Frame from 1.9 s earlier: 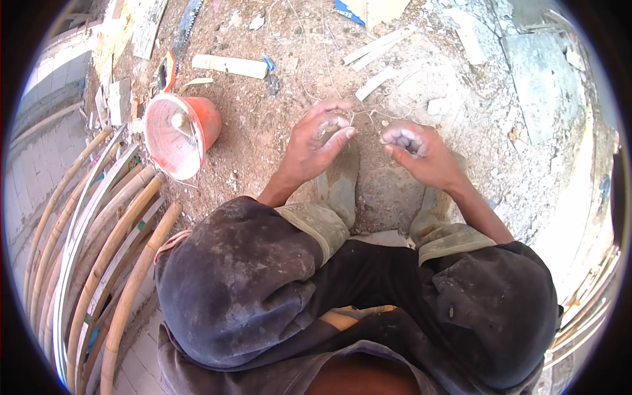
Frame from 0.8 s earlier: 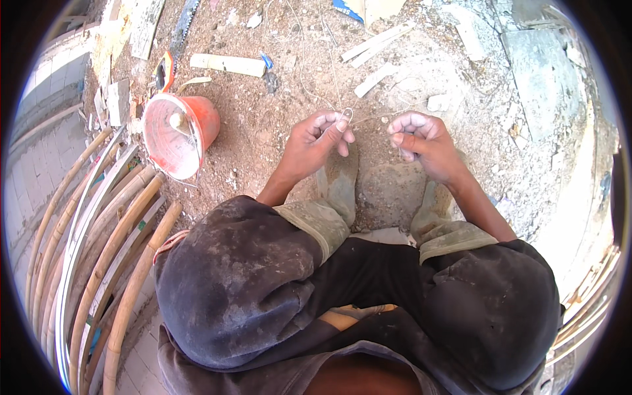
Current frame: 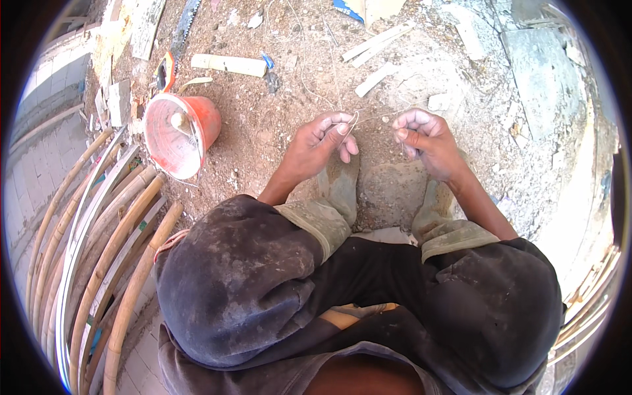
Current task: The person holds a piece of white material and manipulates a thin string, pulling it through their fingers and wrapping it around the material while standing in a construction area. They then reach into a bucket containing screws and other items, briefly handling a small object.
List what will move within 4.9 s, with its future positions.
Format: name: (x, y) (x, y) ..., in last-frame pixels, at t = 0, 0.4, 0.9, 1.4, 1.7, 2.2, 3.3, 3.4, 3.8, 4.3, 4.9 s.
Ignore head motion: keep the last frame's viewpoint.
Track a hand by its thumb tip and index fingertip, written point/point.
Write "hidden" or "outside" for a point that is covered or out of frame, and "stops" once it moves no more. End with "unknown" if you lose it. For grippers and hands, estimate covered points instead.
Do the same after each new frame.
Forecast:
white string spool: (438, 102) (438, 102) (438, 102) (438, 102) (438, 102) (440, 105) (432, 113) (427, 117) (490, 84) (442, 183) (431, 112)
thin white string: (357, 118) (361, 121) (363, 122) (366, 117) (331, 109) (341, 96) (422, 136) (412, 135) (426, 131) (408, 150) (420, 142)
left hand: (344, 125)/(352, 121) (350, 136)/(358, 129) (349, 135)/(355, 131) (315, 121)/(322, 117) (256, 108)/(255, 98) (380, 120)/(381, 89) (410, 151)/(410, 153) (409, 148)/(412, 148) (396, 155)/(410, 151) (380, 131)/(389, 128) (407, 163)/(407, 155)
right hand: (398, 132)/(394, 128) (397, 132)/(394, 129) (392, 142)/(390, 140) (428, 106)/(426, 101) (541, 120)/(548, 120) (443, 109)/(444, 91) (428, 133)/(435, 119) (431, 123)/(434, 111) (487, 87)/(491, 84) (449, 173)/(442, 161) (433, 124)/(439, 113)

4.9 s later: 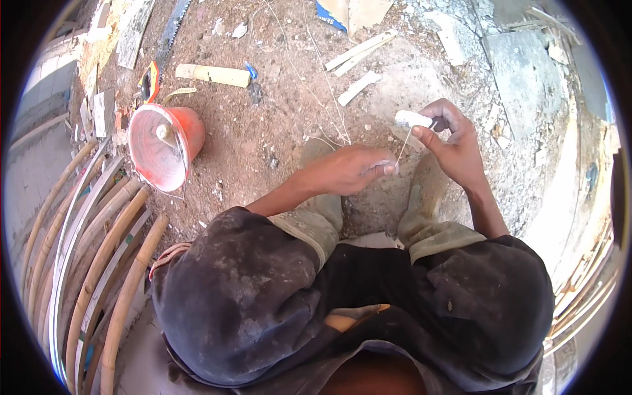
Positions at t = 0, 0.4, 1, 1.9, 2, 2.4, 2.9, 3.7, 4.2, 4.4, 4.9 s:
white string spool: (413, 119) (432, 141) (525, 131) (556, 111) (545, 109) (503, 123) (447, 151) (439, 139) (471, 118) (469, 147) (488, 126)
thin white string: (403, 148) (373, 127) (388, 71) (447, 45) (469, 59) (450, 126) (429, 147) (346, 110) (433, 136) (411, 129) (362, 78)
left hand: (391, 169)/(391, 162) (343, 98)/(366, 88) (217, 69)/(221, 59) (227, 33)/outside (408, 64)/outside (427, 127)/(428, 130) (426, 146)/(423, 141) (408, 154)/(417, 143) (391, 153)/(412, 138) (377, 116)/(389, 93) (303, 44)/(305, 33)
right hand: (415, 131)/(420, 120) (451, 139)/(436, 129) (534, 138)/(523, 124) (558, 127)/(563, 110) (540, 125)/(550, 103) (511, 128)/(501, 107) (444, 162)/(450, 146) (437, 162)/(447, 149) (477, 123)/(478, 113) (492, 141)/(469, 128) (511, 129)/(489, 113)

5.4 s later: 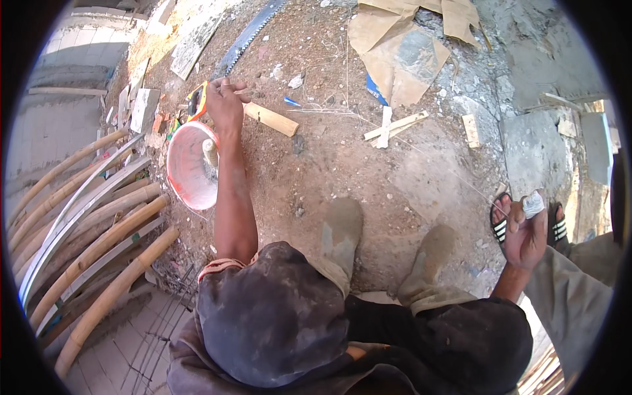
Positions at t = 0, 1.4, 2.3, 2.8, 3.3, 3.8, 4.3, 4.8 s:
white string spool: (532, 204) (578, 265) (424, 224) (410, 219) (417, 215) (417, 215) hidden hidden
thin white string: (365, 120) (438, 181) (374, 172) (380, 180) (392, 195) (402, 201) (403, 208) (401, 203)
left hand: (225, 82)/(227, 80) (398, 161)/(403, 146) (367, 178)/(373, 172) (372, 181)/(378, 177) (380, 193)/(387, 188) (392, 201)/(396, 189) (398, 209)/(403, 199) (391, 202)/(399, 194)
right hand: (543, 212)/(533, 191) (583, 278)/(582, 252) (427, 227)/(431, 221) (415, 223)/(418, 212) (420, 246)/(419, 242) (420, 206)/(418, 198) (407, 210)/(405, 203) (406, 205)/(399, 201)

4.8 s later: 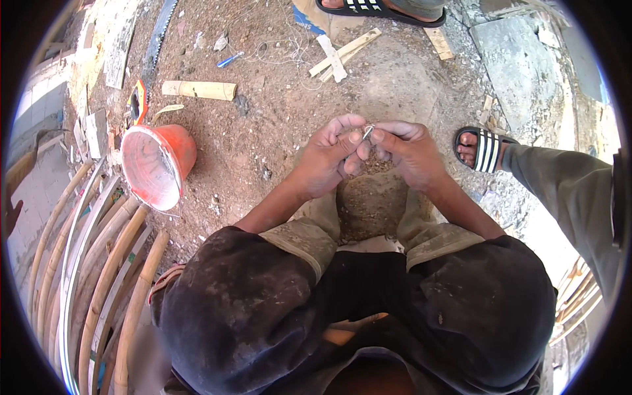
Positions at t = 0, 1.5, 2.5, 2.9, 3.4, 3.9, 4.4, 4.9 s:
white string spool: hidden (390, 147) (394, 150) (410, 129) (393, 175) (405, 159) (519, 90) (547, 113)
thin white string: (367, 132) (303, 65) (380, 141) (394, 147) (383, 156) (390, 161) (371, 136) (385, 121)
left hand: (355, 134)/(364, 123) (366, 149)/(357, 107) (366, 154)/(375, 126) (381, 165)/(389, 163) (373, 150)/(375, 147) (381, 169)/(382, 163) (327, 160)/(332, 150) (278, 148)/(288, 142)
right hand: (375, 134)/(366, 131) (398, 134)/(395, 132) (400, 152)/(397, 138) (417, 136)/(413, 125) (406, 172)/(400, 158) (409, 166)/(409, 156) (518, 93)/(525, 96) (545, 111)/(551, 116)

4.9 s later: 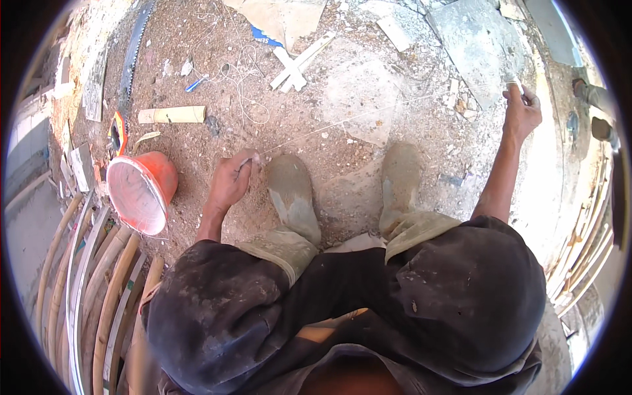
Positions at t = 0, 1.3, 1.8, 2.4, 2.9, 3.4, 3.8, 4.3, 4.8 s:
white string spool: (515, 84) (459, 65) (389, 140) (377, 165) (432, 95) (413, 97) (376, 101) (373, 97) (373, 94)
thin white string: (346, 120) (332, 63) (367, 137) (364, 141) (370, 141) (369, 139) (350, 132) (345, 113) (336, 115)
left hand: (249, 162)/(257, 155) (271, 132)/(246, 79) (365, 146)/(371, 141) (350, 140)/(352, 136) (345, 159)/(350, 157) (326, 146)/(328, 151) (317, 126)/(320, 125) (332, 133)/(329, 120) (320, 132)/(313, 115)
right hand: (512, 82)/(520, 86) (456, 78)/(467, 66) (398, 140)/(396, 119) (391, 175)/(382, 158) (449, 98)/(432, 83) (429, 97)/(419, 88) (387, 99)/(387, 94) (377, 101)/(382, 94) (371, 109)/(374, 101)

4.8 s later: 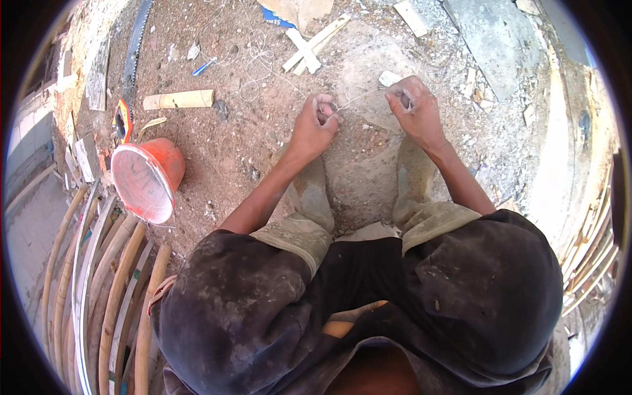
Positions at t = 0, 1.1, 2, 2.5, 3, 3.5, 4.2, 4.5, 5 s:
thin white string: (354, 101) (350, 114) (351, 120) (356, 122) (359, 112) (352, 118) (357, 126) (358, 117) (352, 120)
left hand: (336, 117)/(329, 100) (345, 120)/(344, 120) (346, 125)/(345, 127) (350, 129)/(347, 132) (348, 126)/(348, 128) (347, 125)/(346, 127) (351, 135)/(347, 134) (347, 129)/(343, 131) (347, 128)/(345, 128)
right hand: (391, 96)/(394, 87) (356, 111)/(354, 109) (358, 124)/(358, 117) (363, 122)/(367, 117) (378, 106)/(376, 103) (363, 125)/(360, 117) (364, 125)/(366, 120) (380, 111)/(380, 105) (362, 119)/(363, 112)

